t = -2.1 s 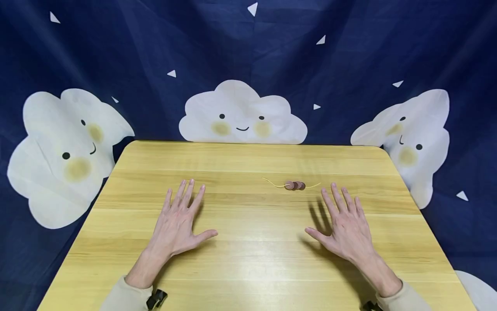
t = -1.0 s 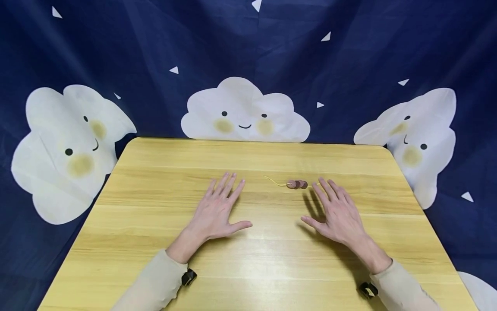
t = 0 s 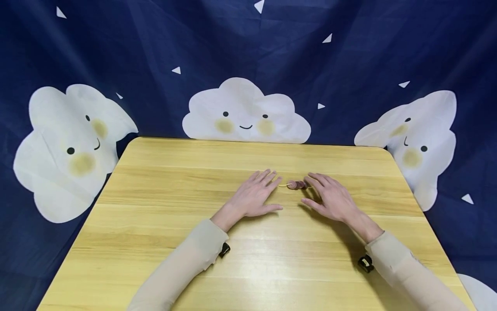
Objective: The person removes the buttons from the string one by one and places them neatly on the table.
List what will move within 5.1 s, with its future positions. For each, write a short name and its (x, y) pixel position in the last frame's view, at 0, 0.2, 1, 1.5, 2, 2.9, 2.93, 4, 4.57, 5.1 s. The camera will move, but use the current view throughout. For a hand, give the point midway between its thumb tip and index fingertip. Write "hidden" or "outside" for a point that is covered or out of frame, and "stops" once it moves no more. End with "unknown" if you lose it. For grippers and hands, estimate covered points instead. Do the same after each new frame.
yellow string threaded with brown buttons: (301, 185) (301, 185) (301, 185) (300, 185) (299, 185) (290, 188) (289, 188) (275, 194) (268, 197) (268, 197)
round pinkish-brown button: (291, 185) (291, 185) (291, 185) (291, 185) (292, 185) (283, 187) (282, 188) (268, 195) (261, 197) (261, 197)
left hand: (281, 192) (284, 191) (289, 186) (290, 186) (290, 187) (281, 189) (281, 190) (265, 197) (258, 199) (258, 200)
right hand: (304, 190) (302, 188) (298, 187) (297, 186) (295, 187) (286, 190) (286, 190) (270, 197) (264, 199) (263, 199)

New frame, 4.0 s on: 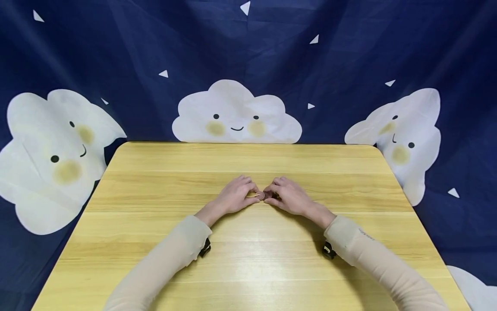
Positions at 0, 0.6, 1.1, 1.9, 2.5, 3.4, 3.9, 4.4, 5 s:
yellow string threaded with brown buttons: (267, 195) (261, 198) (260, 198) stops
round pinkish-brown button: (261, 196) (254, 199) (253, 199) (253, 199) (251, 199) (252, 198) (249, 199) (243, 198) (236, 199)
left hand: (258, 198) (251, 201) (251, 202) (251, 202) (248, 202) (250, 201) (248, 200) (244, 202) (237, 201)
right hand: (263, 198) (257, 201) (256, 201) stops

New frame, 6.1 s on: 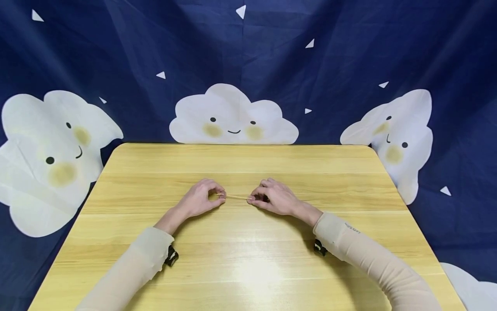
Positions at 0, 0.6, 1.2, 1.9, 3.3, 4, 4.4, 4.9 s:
round pinkish-brown button: (222, 196) (218, 195) (212, 191) (211, 181) (215, 174) stops
left hand: (222, 198) (219, 197) (212, 193) (211, 183) (216, 174) (215, 174) (213, 173) (221, 180)

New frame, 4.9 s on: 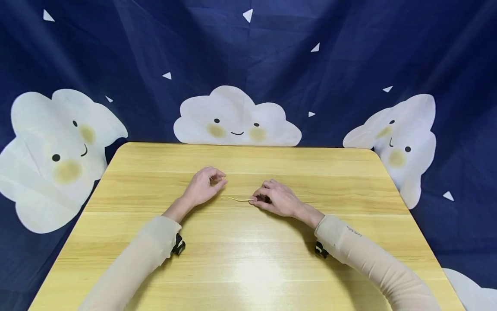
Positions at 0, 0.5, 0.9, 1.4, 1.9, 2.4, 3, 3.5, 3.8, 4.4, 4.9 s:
left hand: (224, 180) (235, 191) (242, 197) (246, 202) (245, 203) (245, 203) (245, 203) (250, 203) stops

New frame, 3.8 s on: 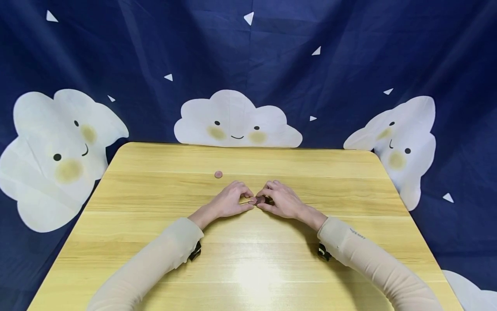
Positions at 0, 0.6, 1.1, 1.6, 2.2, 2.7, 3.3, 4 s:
round pinkish-brown button: (253, 201) (252, 201) (252, 200) (251, 201) (250, 200) (249, 200) (245, 201) (242, 200)

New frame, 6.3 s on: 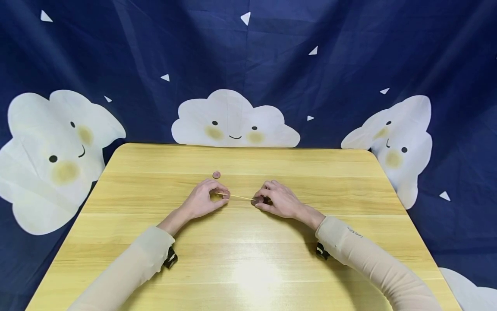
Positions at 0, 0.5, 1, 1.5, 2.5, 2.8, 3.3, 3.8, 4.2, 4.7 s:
round pinkish-brown button: (226, 196) (224, 195) (222, 195) (220, 193) (210, 187) (207, 183) (204, 178) (206, 175) stops
left hand: (226, 198) (224, 197) (221, 196) (220, 195) (208, 190) (205, 185) (203, 180) (205, 176) stops

